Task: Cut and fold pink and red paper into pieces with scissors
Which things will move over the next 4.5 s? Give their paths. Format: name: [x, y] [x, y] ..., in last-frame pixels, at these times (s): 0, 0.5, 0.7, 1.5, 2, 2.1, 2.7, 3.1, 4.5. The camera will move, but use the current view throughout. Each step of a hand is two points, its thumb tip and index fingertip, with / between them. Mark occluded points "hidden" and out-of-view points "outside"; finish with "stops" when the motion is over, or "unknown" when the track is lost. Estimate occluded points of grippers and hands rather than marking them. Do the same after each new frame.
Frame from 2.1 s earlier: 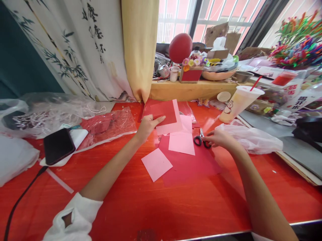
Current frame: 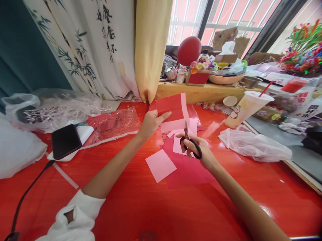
small red paper square: [169, 109] [168, 107] [168, 107] [170, 109] [171, 110] [172, 110] [172, 110] [173, 112] [175, 116]
pink paper sheet: [178, 123] [176, 122] [177, 121] [178, 125] [178, 126] [178, 126] [179, 127] [179, 128] [180, 131]
left hand: [172, 113]/[172, 114] [171, 111]/[169, 114] [171, 111]/[170, 113] [173, 114]/[174, 115] [175, 115]/[175, 116] [175, 115]/[175, 117] [175, 116]/[176, 117] [175, 117]/[176, 118] [178, 120]/[179, 121]
right hand: [183, 140]/[178, 138] [181, 141]/[182, 144] [181, 141]/[183, 145] [183, 141]/[183, 144] [183, 140]/[183, 143] [184, 139]/[183, 142] [183, 140]/[184, 144] stops

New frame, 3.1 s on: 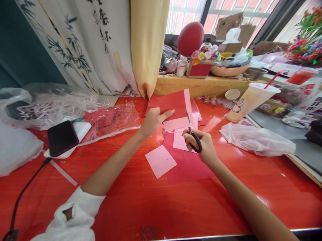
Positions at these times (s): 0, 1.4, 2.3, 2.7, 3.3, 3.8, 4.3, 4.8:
black-handled scissors: [192, 134] [194, 132] [196, 133] [196, 133] [196, 131] stops
small red paper square: [173, 105] [175, 109] [177, 110] [177, 111] [179, 114] [179, 114] [180, 116] [181, 117]
pink paper sheet: [179, 123] [180, 126] [181, 128] [182, 128] [182, 132] [182, 132] [182, 134] [183, 135]
left hand: [176, 111]/[176, 112] [178, 114]/[179, 116] [179, 116]/[181, 118] [181, 117]/[180, 121] [184, 118]/[181, 123] [185, 120]/[181, 124] [186, 122]/[182, 125] [186, 123]/[184, 126]
right hand: [184, 134]/[185, 139] [185, 133]/[186, 139] [187, 133]/[193, 142] [187, 133]/[193, 143] [190, 132]/[194, 142] stops

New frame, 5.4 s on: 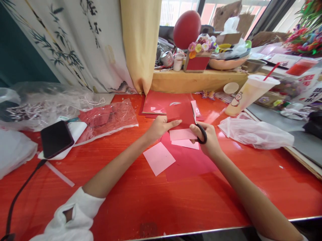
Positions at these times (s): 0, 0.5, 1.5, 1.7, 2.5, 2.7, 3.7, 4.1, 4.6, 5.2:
black-handled scissors: [196, 125] [197, 124] [200, 121] [199, 122] [193, 133] [210, 117] [191, 130] [194, 129] stops
small red paper square: [180, 116] [180, 117] [179, 119] [178, 122] [176, 141] [175, 124] [171, 103] [173, 105] stops
pink paper sheet: [182, 135] [183, 136] [181, 136] [181, 138] [188, 157] [191, 132] [191, 97] [193, 99] stops
left hand: [184, 121]/[183, 125] [185, 123]/[185, 126] [182, 124]/[183, 123] [181, 126]/[183, 124] [177, 144]/[176, 145] [177, 126]/[175, 128] [175, 104]/[175, 108] [178, 106]/[179, 110] stops
right hand: [188, 125]/[194, 137] [188, 126]/[195, 137] [189, 126]/[191, 119] [188, 128]/[190, 120] [186, 140]/[181, 130] [200, 119]/[195, 115] [183, 133]/[181, 132] [185, 130]/[184, 133] stops

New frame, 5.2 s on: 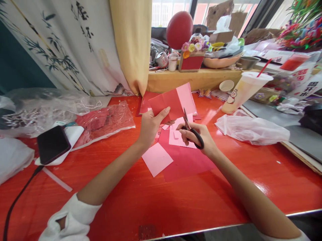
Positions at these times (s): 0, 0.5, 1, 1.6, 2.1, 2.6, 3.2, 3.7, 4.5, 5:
black-handled scissors: [188, 128] [188, 127] [189, 126] [189, 126] [189, 125] [190, 125] [191, 125] [193, 125] stops
small red paper square: [166, 106] [166, 106] [167, 107] [168, 109] [168, 110] [169, 112] [171, 114] [174, 117] [179, 121] [178, 121]
pink paper sheet: [186, 99] [185, 98] [187, 99] [189, 102] [189, 103] [188, 104] [190, 106] [193, 108] [197, 112] [197, 112]
left hand: [171, 107]/[173, 111] [171, 106]/[173, 112] [172, 108]/[174, 112] [173, 110]/[175, 115] [174, 110]/[176, 116] [175, 112]/[178, 121] [177, 114]/[178, 122] [178, 116]/[180, 125] [182, 120]/[183, 129] [181, 120]/[183, 128]
right hand: [180, 130]/[179, 133] [180, 130]/[181, 134] [180, 129]/[181, 133] [181, 128]/[182, 133] [181, 127]/[183, 134] [181, 127]/[187, 136] [181, 127]/[190, 137] [182, 127]/[193, 139] [189, 123]/[192, 139] [185, 124]/[194, 140]

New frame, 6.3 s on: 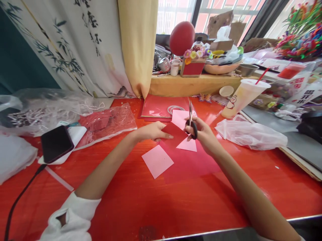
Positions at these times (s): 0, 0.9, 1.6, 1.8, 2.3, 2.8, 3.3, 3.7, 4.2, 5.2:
black-handled scissors: [191, 123] [201, 121] [214, 118] [194, 126] [185, 130] [193, 126] [193, 126] [190, 127] [192, 127] [193, 127]
small red paper square: [174, 135] [181, 123] [193, 118] [170, 136] stops
pink paper sheet: hidden [167, 128] [173, 122] [172, 122] [172, 111] [178, 113] [178, 116] [173, 117] [177, 121] [175, 122]
left hand: [175, 138]/[165, 141] [174, 119]/[166, 123] [168, 118]/[169, 119] [166, 117]/[167, 117] [164, 112]/[163, 113] [171, 118]/[167, 120] [177, 124]/[177, 123] [175, 120]/[175, 123] [177, 124]/[179, 126] [174, 124]/[175, 129]
right hand: [186, 128]/[187, 121] [189, 125]/[196, 119] [202, 119]/[209, 115] [187, 127]/[191, 121] [181, 130]/[177, 127] [188, 124]/[183, 131] [187, 125]/[187, 135] [185, 127]/[185, 133] [187, 126]/[188, 135] [186, 128]/[187, 133]

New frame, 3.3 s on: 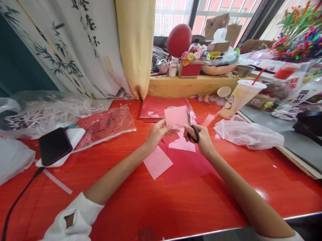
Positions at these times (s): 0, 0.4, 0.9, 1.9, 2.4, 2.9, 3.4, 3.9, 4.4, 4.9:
black-handled scissors: [191, 127] [188, 127] [190, 128] [191, 128] [197, 121] [197, 123] [194, 128] [194, 130] [198, 128] [198, 128]
pink paper sheet: [177, 117] [172, 118] [176, 122] [174, 123] [169, 123] [177, 122] [168, 124] [168, 136] [169, 138] [169, 128]
left hand: [176, 124]/[175, 124] [173, 121]/[174, 123] [176, 124]/[178, 127] [173, 125]/[174, 129] [167, 126]/[165, 126] [171, 125]/[169, 122] [164, 128]/[162, 128] [163, 131]/[159, 135] [165, 140]/[162, 132] [164, 122]/[163, 122]
right hand: [185, 126]/[186, 136] [183, 128]/[184, 134] [185, 126]/[187, 136] [185, 129]/[186, 134] [189, 124]/[189, 123] [186, 128]/[188, 122] [195, 132]/[196, 127] [193, 130]/[195, 124] [175, 139]/[177, 134] [176, 133]/[179, 139]

